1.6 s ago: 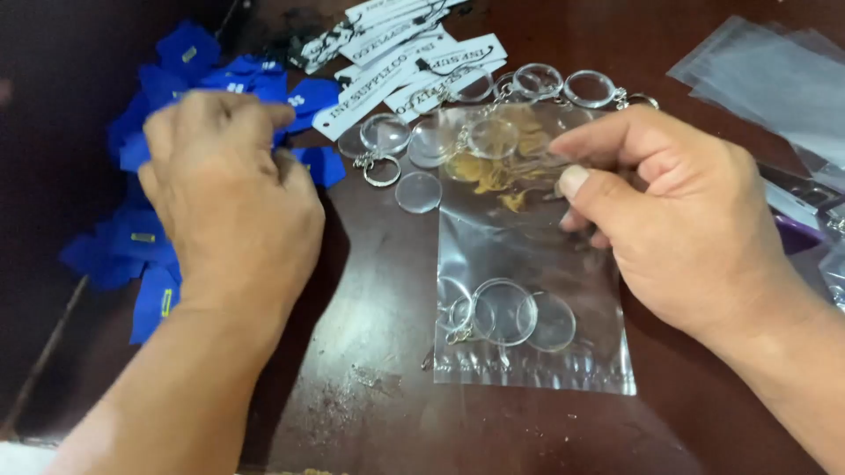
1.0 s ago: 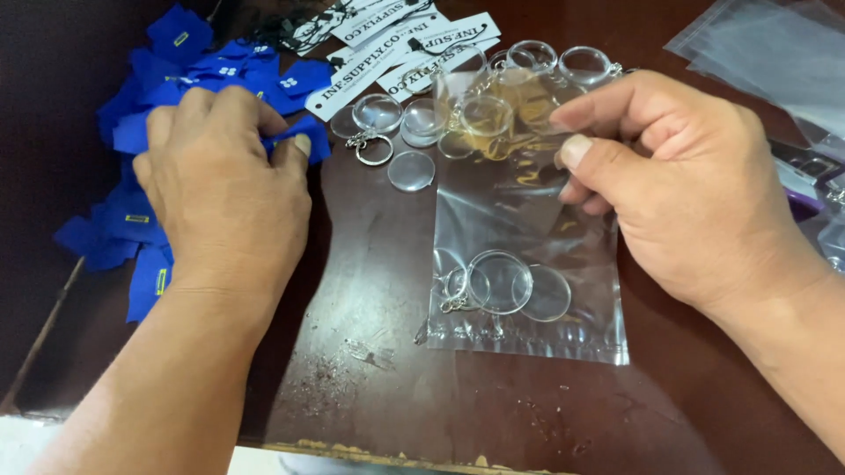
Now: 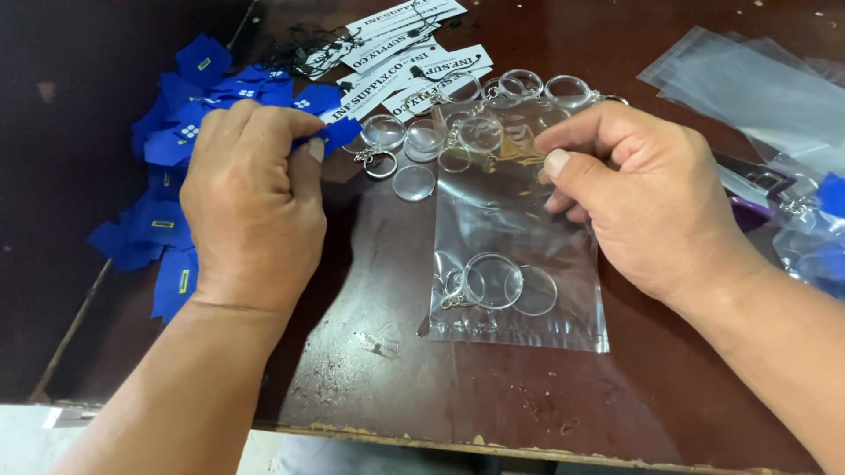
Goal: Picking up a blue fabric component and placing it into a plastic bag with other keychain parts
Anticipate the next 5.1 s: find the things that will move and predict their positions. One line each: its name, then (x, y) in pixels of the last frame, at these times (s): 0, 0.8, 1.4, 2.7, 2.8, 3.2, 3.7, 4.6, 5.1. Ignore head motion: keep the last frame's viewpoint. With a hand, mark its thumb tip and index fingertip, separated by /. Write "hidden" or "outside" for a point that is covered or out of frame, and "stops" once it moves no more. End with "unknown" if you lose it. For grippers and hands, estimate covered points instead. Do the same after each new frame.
blue fabric piece with yellow mark: (330, 133) (328, 146) (409, 167) (514, 194) (509, 193) (513, 200) (516, 208) (516, 196) (511, 188)
clear plastic bag containing keychain parts: (516, 224) (515, 224) (517, 221) (528, 244) (527, 242) (530, 241) (530, 251) (526, 254) (517, 253)
left hand: (304, 146)/(310, 133) (286, 163)/(306, 144) (377, 174)/(387, 156) (492, 191)/(496, 204) (487, 189)/(487, 204) (492, 193)/(489, 206) (492, 198)/(489, 216) (495, 192)/(500, 197) (486, 182)/(487, 196)
right hand: (554, 163)/(537, 158) (554, 161)/(537, 154) (552, 158)/(540, 146) (555, 152)/(541, 135) (561, 147)/(543, 130) (555, 150)/(534, 134) (539, 172)/(521, 144) (562, 181)/(543, 151) (583, 162)/(586, 101)

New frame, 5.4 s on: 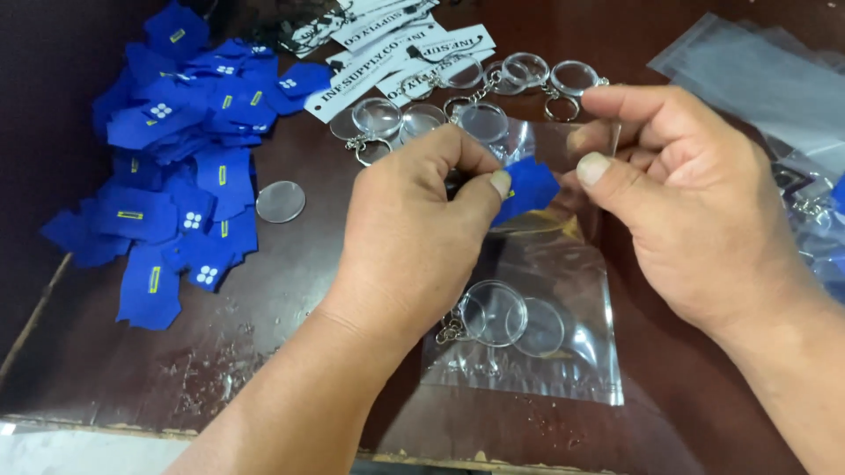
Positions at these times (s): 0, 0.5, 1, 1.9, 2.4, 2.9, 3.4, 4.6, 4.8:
blue fabric piece with yellow mark: (523, 189) (523, 191) (537, 209) stops
clear plastic bag containing keychain parts: (523, 259) (527, 262) (521, 283) stops
left hand: (495, 180)/(498, 195) (498, 181)/(497, 200) (521, 202)/(523, 211) (509, 194)/(510, 208) stops
right hand: (586, 169)/(582, 106) (582, 171)/(576, 117) (539, 212)/(538, 203) (571, 180)/(562, 157) (578, 176)/(564, 155) (569, 188)/(556, 168) stops

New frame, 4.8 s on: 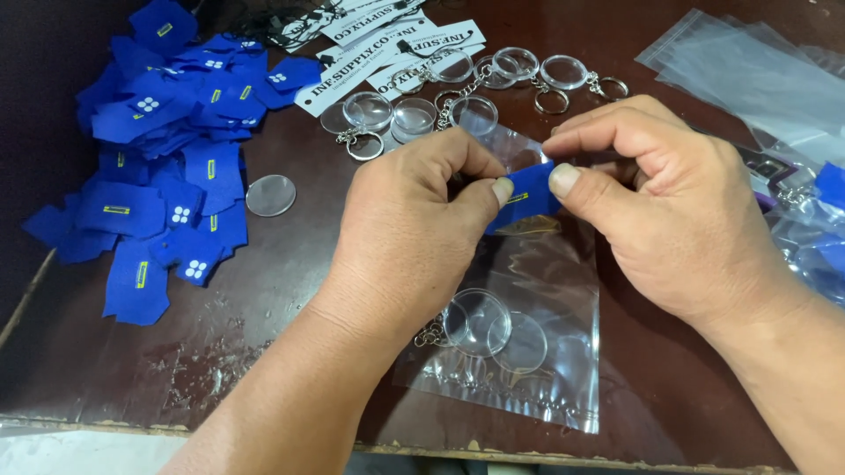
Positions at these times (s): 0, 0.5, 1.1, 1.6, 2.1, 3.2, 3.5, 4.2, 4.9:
blue fabric piece with yellow mark: (524, 195) (524, 195) (523, 196) (524, 195) (533, 185) (548, 165) (567, 137) (530, 100) (552, 100)
left hand: (500, 187)/(502, 200) (499, 186)/(500, 199) (500, 186)/(501, 198) (503, 186)/(504, 196) (511, 180)/(508, 196) (485, 148)/(488, 167) (477, 159)/(485, 174) (476, 156)/(485, 166) (478, 156)/(481, 173)
right hand: (559, 178)/(546, 159) (560, 174)/(546, 156) (545, 188)/(534, 165) (546, 191)/(536, 158) (555, 176)/(551, 180) (576, 157)/(571, 163) (596, 144)/(596, 141) (560, 103)/(568, 113) (582, 104)/(586, 117)

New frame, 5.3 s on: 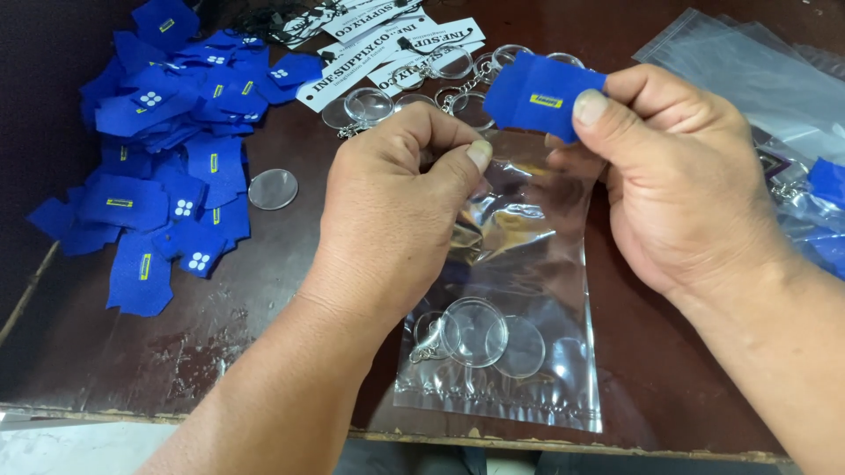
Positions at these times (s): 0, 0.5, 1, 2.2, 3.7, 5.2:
blue fabric piece with yellow mark: (545, 98) (532, 115) (531, 114) (535, 102) (549, 80) (537, 301)
left hand: (480, 151)/(487, 168) (480, 150)/(484, 169) (479, 146)/(483, 165) (468, 136)/(475, 150) (468, 134)/(475, 151) (472, 140)/(479, 157)
right hand: (578, 104)/(577, 105) (562, 120)/(566, 116) (545, 135)/(526, 112) (557, 111)/(549, 108) (570, 74)/(570, 79) (549, 279)/(542, 246)

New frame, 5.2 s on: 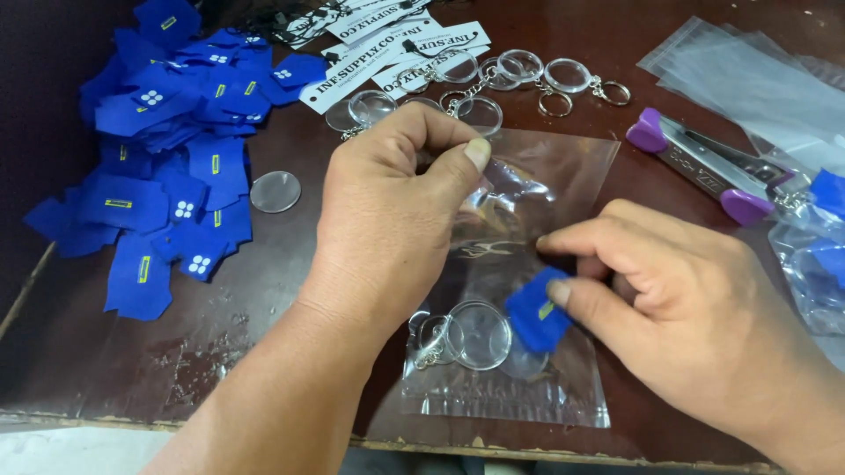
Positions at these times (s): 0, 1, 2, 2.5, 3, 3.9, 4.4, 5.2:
blue fabric piece with yellow mark: (541, 310) (544, 277) (576, 257) (640, 145) (578, 106) (577, 112) (571, 120) (570, 117)
right hand: (554, 288)/(547, 254) (575, 264)/(567, 248) (609, 240)/(611, 212) (677, 149)/(688, 131) (610, 89)/(610, 101) (609, 93)/(611, 101) (603, 101)/(606, 108) (604, 102)/(609, 108)

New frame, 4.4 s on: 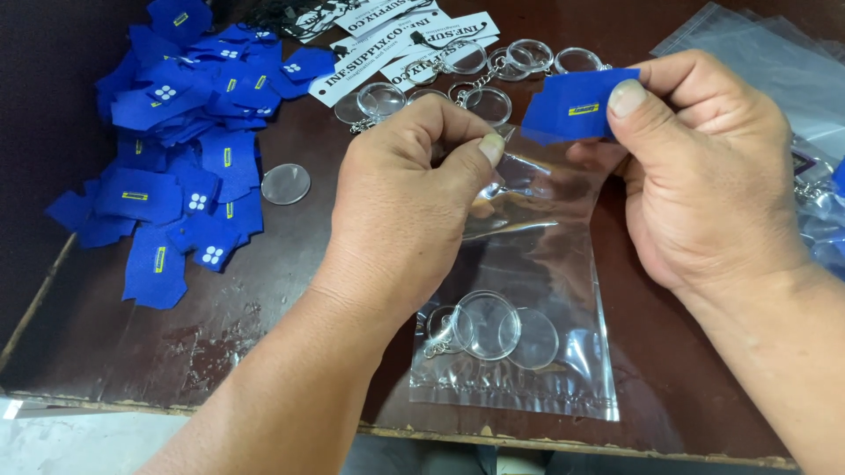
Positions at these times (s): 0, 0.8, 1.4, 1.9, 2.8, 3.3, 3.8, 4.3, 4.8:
blue fabric piece with yellow mark: (580, 107) (579, 104) (573, 113) (545, 148) (520, 203) (574, 121) (651, 68) (609, 71) (545, 120)
right hand: (613, 87)/(616, 94) (614, 88)/(619, 94) (609, 97)/(611, 98) (574, 113)/(567, 133) (518, 200)/(508, 173) (592, 127)/(609, 104) (654, 76)/(684, 73) (641, 76)/(663, 70) (579, 108)/(586, 113)

